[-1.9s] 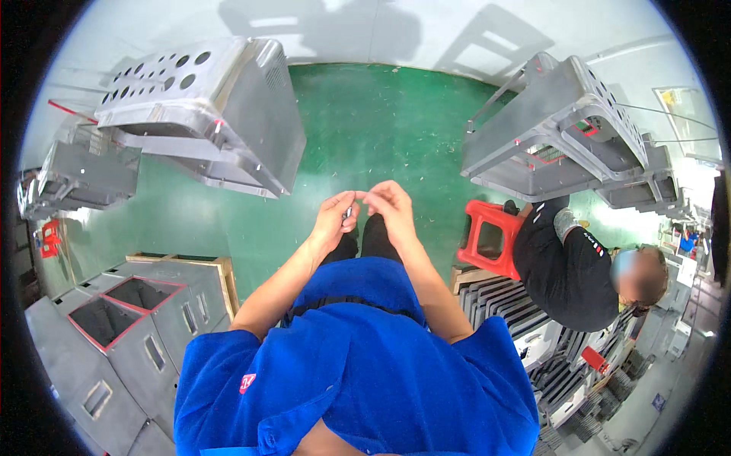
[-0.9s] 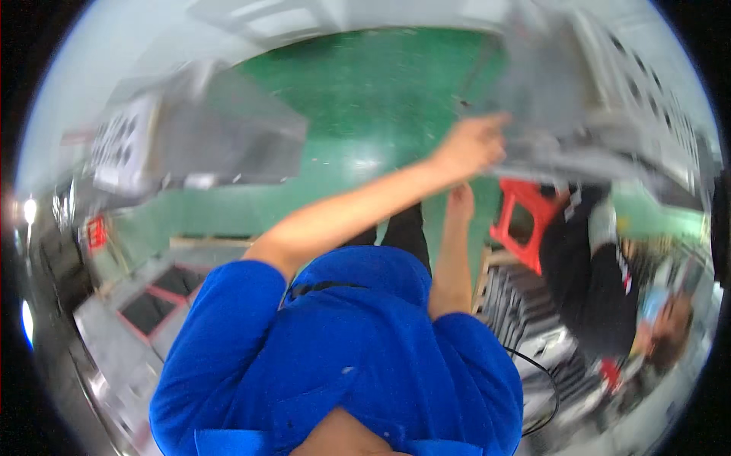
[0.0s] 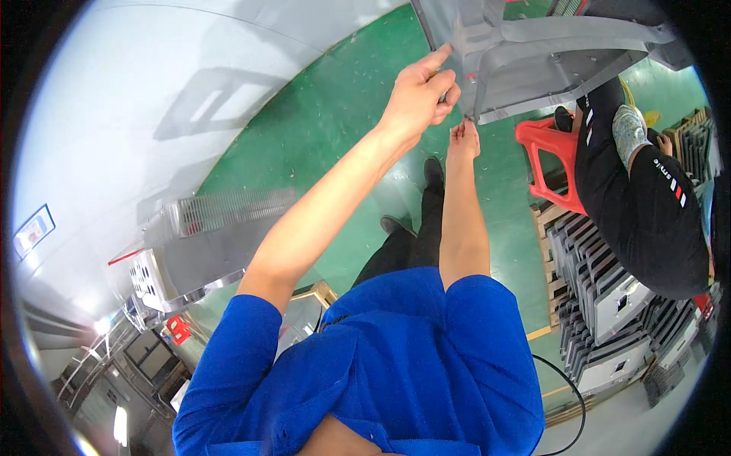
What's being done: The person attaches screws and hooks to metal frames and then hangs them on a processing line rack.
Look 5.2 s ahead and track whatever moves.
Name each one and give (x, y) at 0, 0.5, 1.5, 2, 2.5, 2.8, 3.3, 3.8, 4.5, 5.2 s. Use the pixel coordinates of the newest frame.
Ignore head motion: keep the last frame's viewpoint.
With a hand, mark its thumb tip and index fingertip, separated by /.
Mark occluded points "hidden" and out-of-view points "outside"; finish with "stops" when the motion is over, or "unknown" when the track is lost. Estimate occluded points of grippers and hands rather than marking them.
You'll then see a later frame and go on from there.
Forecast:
handful of small metal screws: hidden hidden (435, 133) (448, 120) (393, 128) (355, 168) (344, 188) (372, 199) (340, 211) (343, 214)
gray perforated metal frame: (537, 48) (542, 41) (536, 66) outside outside outside outside outside (498, 21) (495, 31)
left hand: (452, 80)/(446, 52) (463, 88)/(458, 61) (449, 113)/(442, 80) (462, 100)/(454, 65) (401, 104)/(418, 98) (353, 140)/(367, 133) (345, 162)/(360, 154) (365, 180)/(381, 180) (330, 197)/(341, 194) (332, 201)/(342, 196)
right hand: (467, 121)/(469, 122) (474, 125)/(475, 127) (469, 136)/(470, 137) (474, 117)/(471, 121) (449, 132)/(448, 131) (366, 174)/(364, 164) (345, 202)/(339, 192) (248, 72)/(240, 69) outside outside

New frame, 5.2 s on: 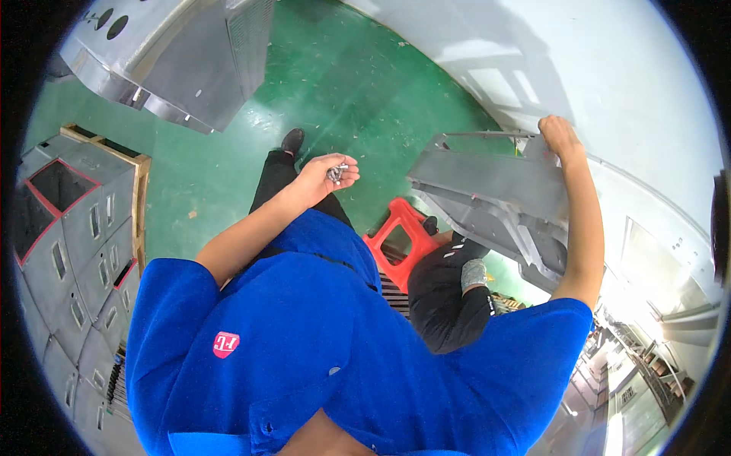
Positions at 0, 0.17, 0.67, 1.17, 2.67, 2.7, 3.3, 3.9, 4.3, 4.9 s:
handful of small metal screws: (337, 173) (337, 176) (329, 193) (252, 205) (55, 115) (55, 109) hidden hidden hidden hidden
gray perforated metal frame: (503, 199) (500, 203) (480, 210) (493, 272) hidden hidden hidden hidden hidden hidden
left hand: (342, 156)/(352, 163) (342, 158)/(353, 165) (326, 175)/(341, 179) (253, 190)/(267, 188) (55, 104)/(59, 97) (55, 101)/(59, 93) unknown
right hand: (550, 129)/(548, 131) (548, 132)/(547, 134) (544, 138)/(547, 140) (269, 185)/(282, 169) unknown

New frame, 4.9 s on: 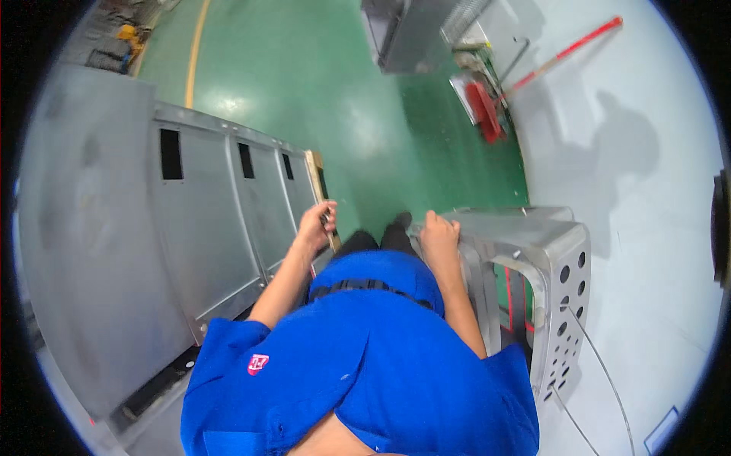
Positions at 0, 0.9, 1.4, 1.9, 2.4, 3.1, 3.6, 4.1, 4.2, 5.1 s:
handful of small metal screws: (326, 218) (379, 108) (413, 108) (426, 106) (434, 107) (457, 131) (473, 151) (475, 142) (476, 142) (453, 150)
gray perforated metal frame: (520, 285) (502, 276) (500, 272) (494, 269) (493, 255) (489, 185) (497, 237) (498, 247) stops
left hand: (325, 202)/(333, 204) (397, 98)/(402, 108) (426, 116)/(429, 119) (440, 113)/(438, 118) (455, 113)/(445, 121) (509, 128)/(510, 139) (483, 144)/(488, 156) (498, 136)/(484, 150) (499, 137)/(481, 148) (483, 161)/(473, 176)
right hand: (428, 226)/(429, 223) (563, 196)/(562, 195) (564, 211)/(563, 211) (564, 212)/(562, 213) (549, 195)/(556, 196) (542, 158)/(540, 156) (565, 218)/(560, 214) (558, 227)/(557, 224) (558, 228)/(558, 225) (556, 213)/(555, 214)

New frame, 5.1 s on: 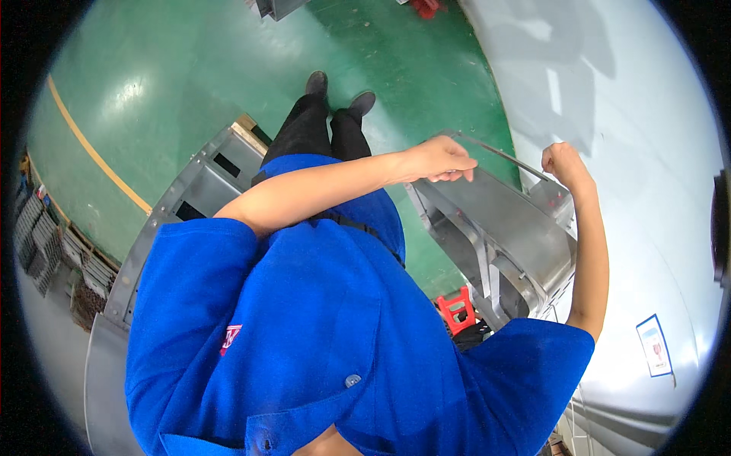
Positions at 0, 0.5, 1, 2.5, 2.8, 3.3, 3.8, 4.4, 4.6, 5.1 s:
handful of small metal screws: (436, 151) (420, 153) (411, 133) (84, 45) hidden hidden hidden hidden hidden hidden
gray perforated metal frame: (497, 228) (497, 222) (489, 206) hidden hidden hidden hidden hidden hidden hidden
gray perforated metal frame: (280, 8) (280, 8) (280, 8) (280, 8) (280, 8) (280, 8) (280, 8) (280, 8) outside outside
left hand: (479, 163)/(467, 179) (442, 143)/(437, 159) (425, 120)/(432, 130) unknown

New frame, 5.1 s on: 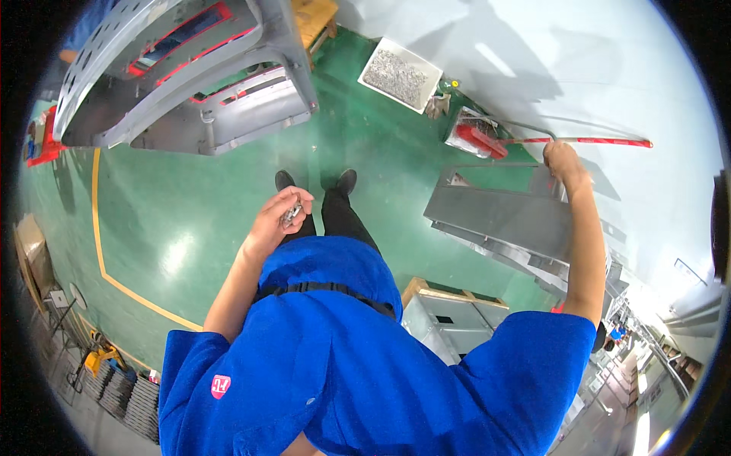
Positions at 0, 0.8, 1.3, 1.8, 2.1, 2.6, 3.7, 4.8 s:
handful of small metal screws: (291, 214) (334, 184) (362, 166) (367, 175) (367, 178) hidden (434, 181) hidden
gray perforated metal frame: (508, 217) (519, 237) (519, 237) (517, 215) (518, 213) (511, 216) (517, 210) (519, 211)
left hand: (299, 197)/(311, 197) (375, 140)/(391, 137) (364, 150)/(377, 147) (379, 172)/(385, 170) (380, 175)/(387, 172) (395, 174)/(405, 167) (446, 175)/(452, 176) (430, 170)/(437, 168)
right hand: (551, 156)/(552, 160) (389, 156)/(389, 144) (482, 128)/(482, 123) (568, 167)/(565, 163) (568, 157)/(568, 155) (536, 162)/(539, 157) (533, 156)/(532, 155) (547, 146)/(544, 144)

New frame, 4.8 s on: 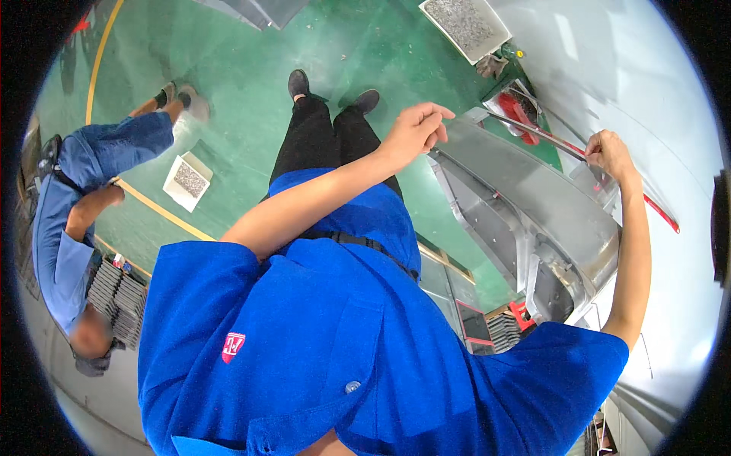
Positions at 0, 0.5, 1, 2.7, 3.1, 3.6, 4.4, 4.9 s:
gray perforated metal frame: (531, 211) (529, 212) (522, 221) (505, 193) stops
left hand: (443, 116)/(453, 118) (446, 127)/(455, 129) (457, 137)/(468, 139) (67, 147)/(72, 138) (50, 125)/(54, 119) unknown
right hand: (594, 158)/(592, 153) (588, 161)/(587, 154) (586, 170)/(593, 165) (68, 154)/(71, 151) (50, 132)/(52, 126) (87, 106)/(92, 104) (322, 5)/(317, 10) outside

